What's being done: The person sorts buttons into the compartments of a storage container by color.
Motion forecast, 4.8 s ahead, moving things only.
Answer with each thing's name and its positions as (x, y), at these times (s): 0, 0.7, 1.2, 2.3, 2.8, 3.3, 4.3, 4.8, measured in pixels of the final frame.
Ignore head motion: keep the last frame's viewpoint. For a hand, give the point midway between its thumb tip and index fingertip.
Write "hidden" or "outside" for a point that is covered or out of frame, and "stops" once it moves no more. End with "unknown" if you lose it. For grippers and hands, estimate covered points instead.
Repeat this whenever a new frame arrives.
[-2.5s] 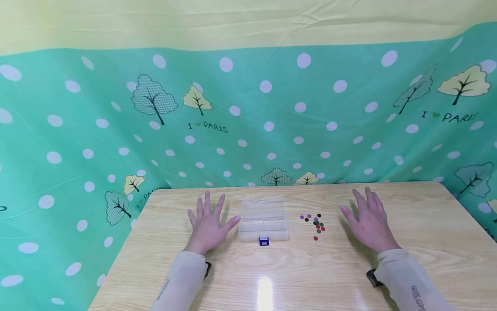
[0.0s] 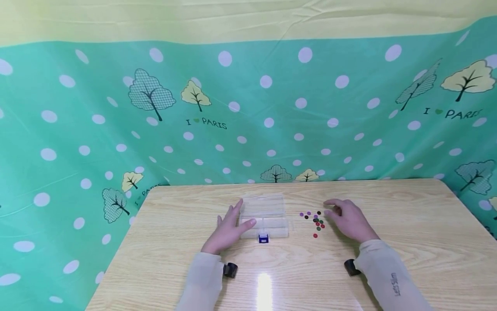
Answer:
left hand: (245, 210) (248, 217) stops
right hand: (324, 209) (318, 213) (317, 214) (319, 216) (318, 216) (312, 214) (303, 214) (298, 215)

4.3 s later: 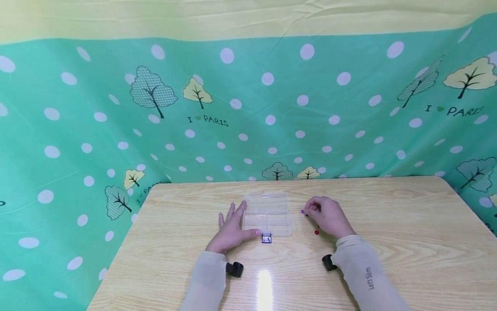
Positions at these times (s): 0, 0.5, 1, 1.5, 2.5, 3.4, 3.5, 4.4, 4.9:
right hand: (304, 212) (299, 213) (294, 213) (289, 214) (282, 215) (282, 216) (282, 216) (285, 214) (294, 208)

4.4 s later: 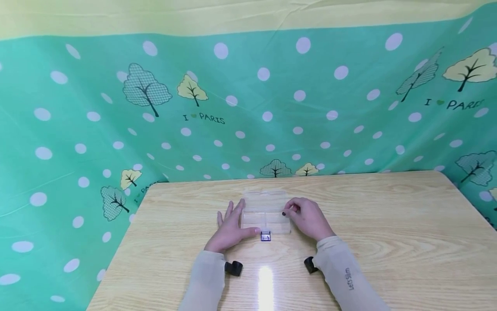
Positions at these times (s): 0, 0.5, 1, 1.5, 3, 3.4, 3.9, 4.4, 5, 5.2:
right hand: (283, 212) (292, 206) (302, 204) (304, 206) (305, 212) (305, 213) (305, 211) (304, 209) stops

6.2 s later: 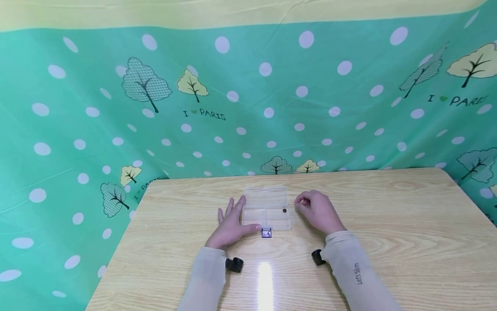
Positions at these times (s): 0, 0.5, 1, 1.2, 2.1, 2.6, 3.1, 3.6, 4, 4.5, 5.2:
right hand: (295, 207) (291, 208) (287, 209) (285, 210) (282, 212) (282, 212) (285, 208) (290, 206) (295, 205) (302, 202) (311, 202)

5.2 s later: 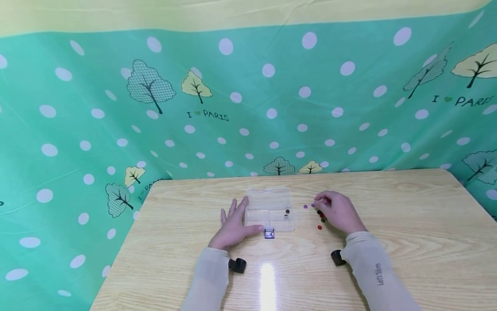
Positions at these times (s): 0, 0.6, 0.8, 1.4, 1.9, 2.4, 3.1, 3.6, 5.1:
right hand: (314, 203) (318, 208) (317, 212) (316, 215) (318, 215) (319, 216) (317, 216) (316, 216) (302, 212)

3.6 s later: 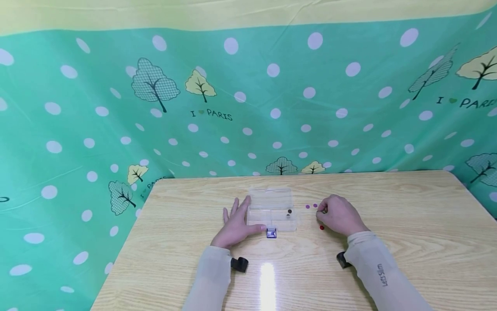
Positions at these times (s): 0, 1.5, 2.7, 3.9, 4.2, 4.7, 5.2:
right hand: (319, 216) (304, 212) (292, 212) (283, 214) (282, 213) (280, 213) (285, 210)

